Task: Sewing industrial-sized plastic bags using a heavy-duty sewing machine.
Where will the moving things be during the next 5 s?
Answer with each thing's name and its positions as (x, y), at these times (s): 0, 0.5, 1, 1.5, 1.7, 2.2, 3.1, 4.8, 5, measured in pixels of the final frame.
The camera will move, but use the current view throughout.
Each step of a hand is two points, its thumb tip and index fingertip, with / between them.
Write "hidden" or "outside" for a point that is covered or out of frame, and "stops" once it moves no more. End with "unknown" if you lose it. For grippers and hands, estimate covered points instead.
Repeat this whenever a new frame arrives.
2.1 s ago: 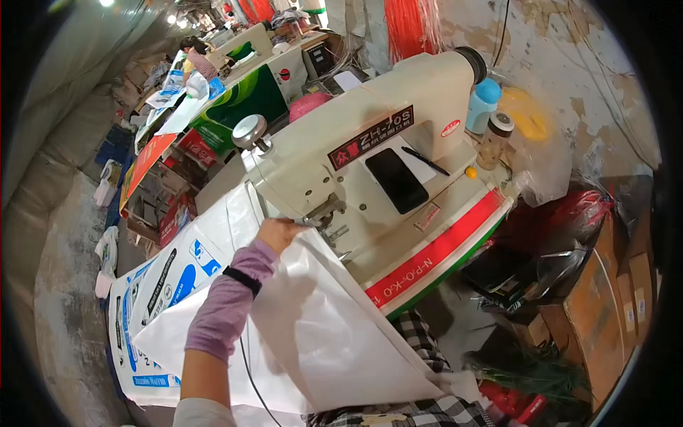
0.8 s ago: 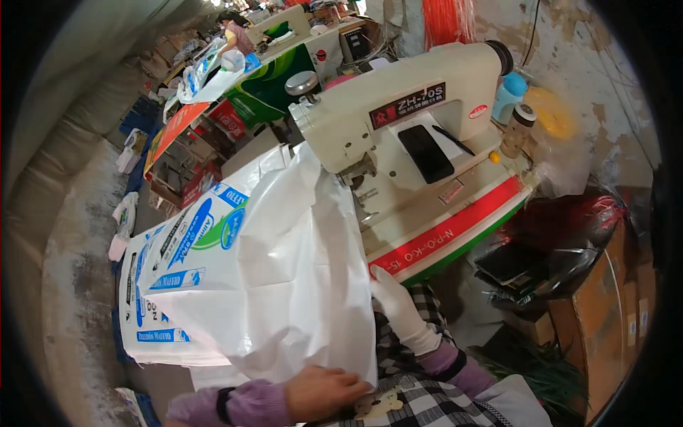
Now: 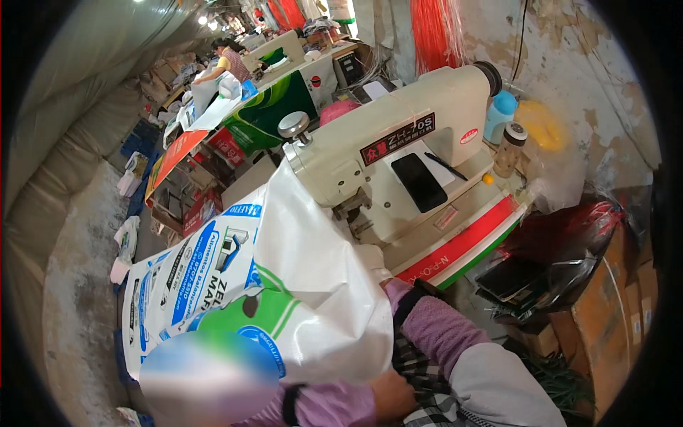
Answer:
white woven plastic bag with cow print: (288, 294) (273, 310) (265, 310) (277, 274) (251, 246) (265, 257) (187, 238) outside outside
left hand: (396, 409)/(391, 405) outside outside (252, 262)/(232, 248) (219, 324)/(199, 308) (256, 309)/(243, 286) (50, 271)/(52, 262) outside outside
right hand: (350, 274)/(346, 263) (399, 326)/(396, 304) (362, 415)/(349, 403) (379, 339)/(382, 332) (356, 289)/(365, 285) (331, 360)/(326, 357) (399, 262)/(398, 259) (298, 365)/(293, 354) (307, 362)/(306, 355)

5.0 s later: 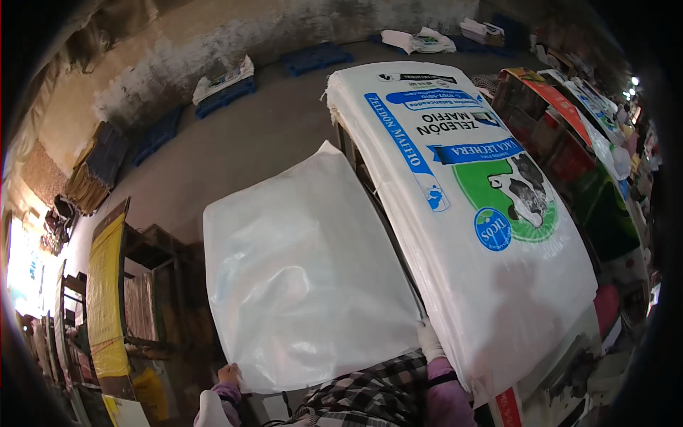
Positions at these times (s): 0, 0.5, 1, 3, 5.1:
white woven plastic bag with cow print: (304, 272) (304, 276) (317, 280) (352, 278) (352, 278)
white woven plastic bag with cow print: (486, 203) (486, 203) (486, 203) (463, 249) (498, 274)
left hand: (234, 364)/(237, 370) (229, 350)/(233, 355) (282, 369)/(283, 343) (348, 335)/(377, 332) (417, 411)/(418, 411)
right hand: (417, 320)/(423, 316) (416, 330)/(424, 321) (416, 338)/(423, 331) (562, 356)/(575, 352) (509, 380)/(515, 368)

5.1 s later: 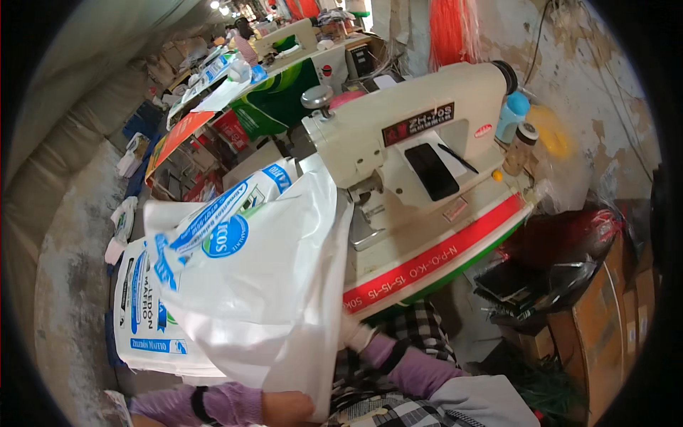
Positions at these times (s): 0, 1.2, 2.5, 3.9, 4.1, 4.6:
white woven plastic bag with cow print: (261, 278) (273, 243) (261, 229) (190, 247) (116, 353) (142, 417)
left hand: (295, 419)/(300, 415) (348, 327)/(359, 324) (215, 225)/(212, 204) (54, 260)/(57, 262) (99, 396)/(105, 367) outside
right hand: (329, 297)/(319, 288) (351, 259)/(350, 253) (370, 311)/(379, 304) (380, 286)/(382, 285) (307, 403)/(295, 388) (246, 359)/(232, 342)

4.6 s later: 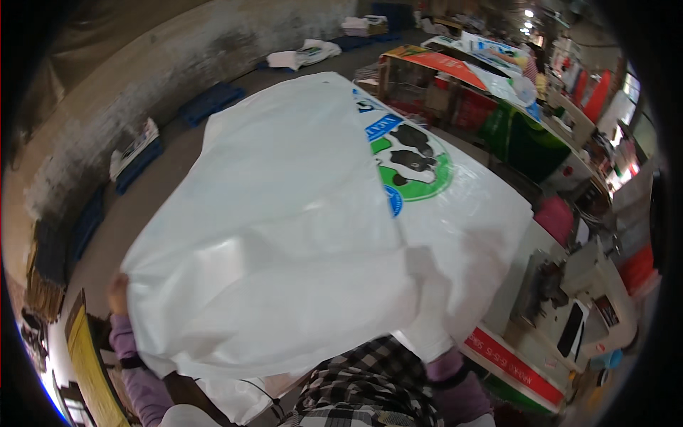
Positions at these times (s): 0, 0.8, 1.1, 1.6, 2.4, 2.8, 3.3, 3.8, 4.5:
white woven plastic bag with cow print: (277, 246) (215, 297) (228, 302) (328, 298) stops
white woven plastic bag with cow print: (427, 192) (427, 192) (427, 192) (427, 192) (435, 204) (422, 204) (422, 192) (414, 196) (432, 227)
left hand: (122, 281)/(121, 275) (234, 411)/(230, 410) (227, 411)/(227, 413) (238, 333)/(234, 326) (425, 298)/(419, 288) (420, 273)/(416, 271) (405, 225)/(405, 228) (363, 311)/(371, 295) (265, 328)/(273, 321)
right hand: (399, 297)/(410, 274) (318, 350)/(319, 347) (314, 382)/(315, 378) (343, 341)/(345, 339) (396, 372)/(395, 363) (464, 322)/(461, 313) (448, 287)/(451, 283) (358, 338)/(351, 333) (515, 279)/(521, 271)

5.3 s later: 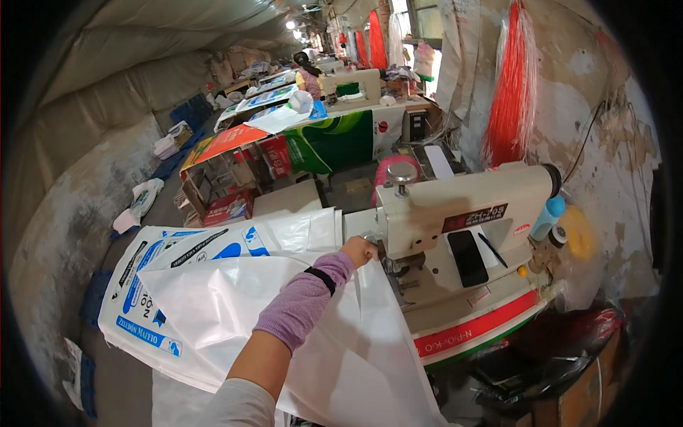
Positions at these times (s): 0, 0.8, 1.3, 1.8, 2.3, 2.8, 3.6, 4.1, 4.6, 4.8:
white woven plastic bag with cow print: (299, 331) (302, 301) (281, 316) (302, 304) (297, 293) (297, 294) (299, 319) (320, 301) (297, 285) (316, 285)
left hand: (366, 257)/(377, 256) (330, 392)/(323, 365) outside (356, 393)/(365, 376) (380, 424)/(384, 418) (268, 399)/(295, 358) outside (330, 312)/(338, 295) (337, 404)/(337, 397) (251, 205)/(205, 168)
right hand: outside/(439, 417) (401, 361)/(400, 352) (355, 358)/(347, 345) (393, 417)/(399, 387) (395, 314)/(396, 292) (425, 362)/(428, 344) outside (399, 398)/(404, 386) (373, 387)/(373, 383) (358, 403)/(359, 391)

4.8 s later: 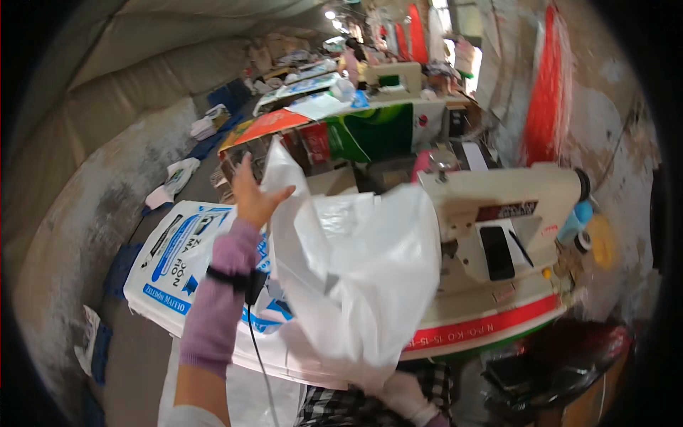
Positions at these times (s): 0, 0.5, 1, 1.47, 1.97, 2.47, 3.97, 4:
white woven plastic bag with cow print: (341, 272) (313, 261) (211, 313) (226, 331) (187, 403) (230, 415) (234, 419) (227, 419)
left hand: (288, 189)/(247, 153) (158, 176)/(156, 173) (146, 390)/(161, 374) (172, 412)/(168, 407) outside outside outside outside
right hand: (370, 388)/(372, 377) (428, 342)/(426, 338) (319, 382)/(316, 360) (317, 313)/(307, 300) (257, 376)/(241, 369) (304, 373)/(305, 369) (305, 378)/(304, 372) (306, 380)/(305, 374)

